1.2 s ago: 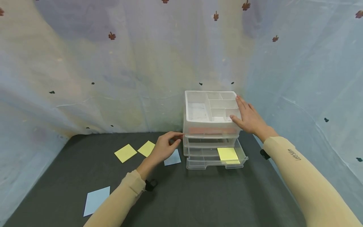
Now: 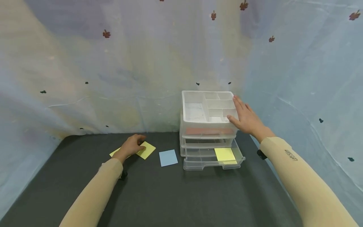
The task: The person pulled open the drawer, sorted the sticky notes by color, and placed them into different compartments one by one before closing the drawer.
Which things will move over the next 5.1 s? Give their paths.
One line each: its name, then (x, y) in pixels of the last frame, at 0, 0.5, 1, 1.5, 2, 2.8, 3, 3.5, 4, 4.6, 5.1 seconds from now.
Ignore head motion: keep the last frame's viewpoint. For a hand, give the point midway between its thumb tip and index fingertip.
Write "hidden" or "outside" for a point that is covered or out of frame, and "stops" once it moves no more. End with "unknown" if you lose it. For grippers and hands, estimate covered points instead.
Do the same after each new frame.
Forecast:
yellow sticky note: (146, 150) (146, 150) (146, 150) (146, 151) (145, 150) (145, 150) (144, 150) (145, 151) (146, 151) (152, 146) (164, 142)
left hand: (143, 143) (144, 145) (144, 146) (144, 147) (143, 147) (141, 144) (139, 142) (140, 142) (140, 142) (144, 138) (154, 135)

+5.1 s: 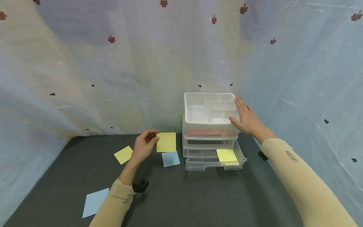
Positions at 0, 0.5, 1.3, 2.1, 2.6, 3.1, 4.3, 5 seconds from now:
yellow sticky note: (166, 143) (182, 143) (206, 148) (218, 154) (216, 156) stops
left hand: (156, 136) (172, 137) (197, 140) (211, 147) (209, 150) (208, 152) (208, 153) (202, 146)

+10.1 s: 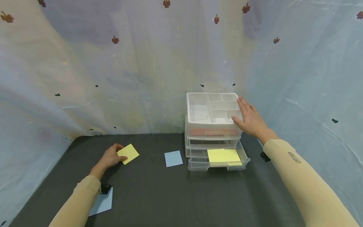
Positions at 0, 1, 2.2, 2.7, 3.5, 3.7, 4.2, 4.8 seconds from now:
yellow sticky note: (128, 154) (129, 153) (147, 143) (158, 142) (185, 147) (191, 149) (201, 148) (205, 156)
left hand: (121, 153) (121, 148) (137, 139) (149, 137) (177, 141) (184, 142) (195, 142) (201, 150)

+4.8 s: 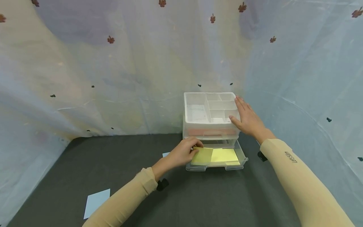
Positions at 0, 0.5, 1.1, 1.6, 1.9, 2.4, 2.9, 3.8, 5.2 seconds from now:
left hand: (199, 150) (198, 150) (197, 151) (197, 151) (196, 152) (198, 151) (205, 150) (223, 164) (215, 168)

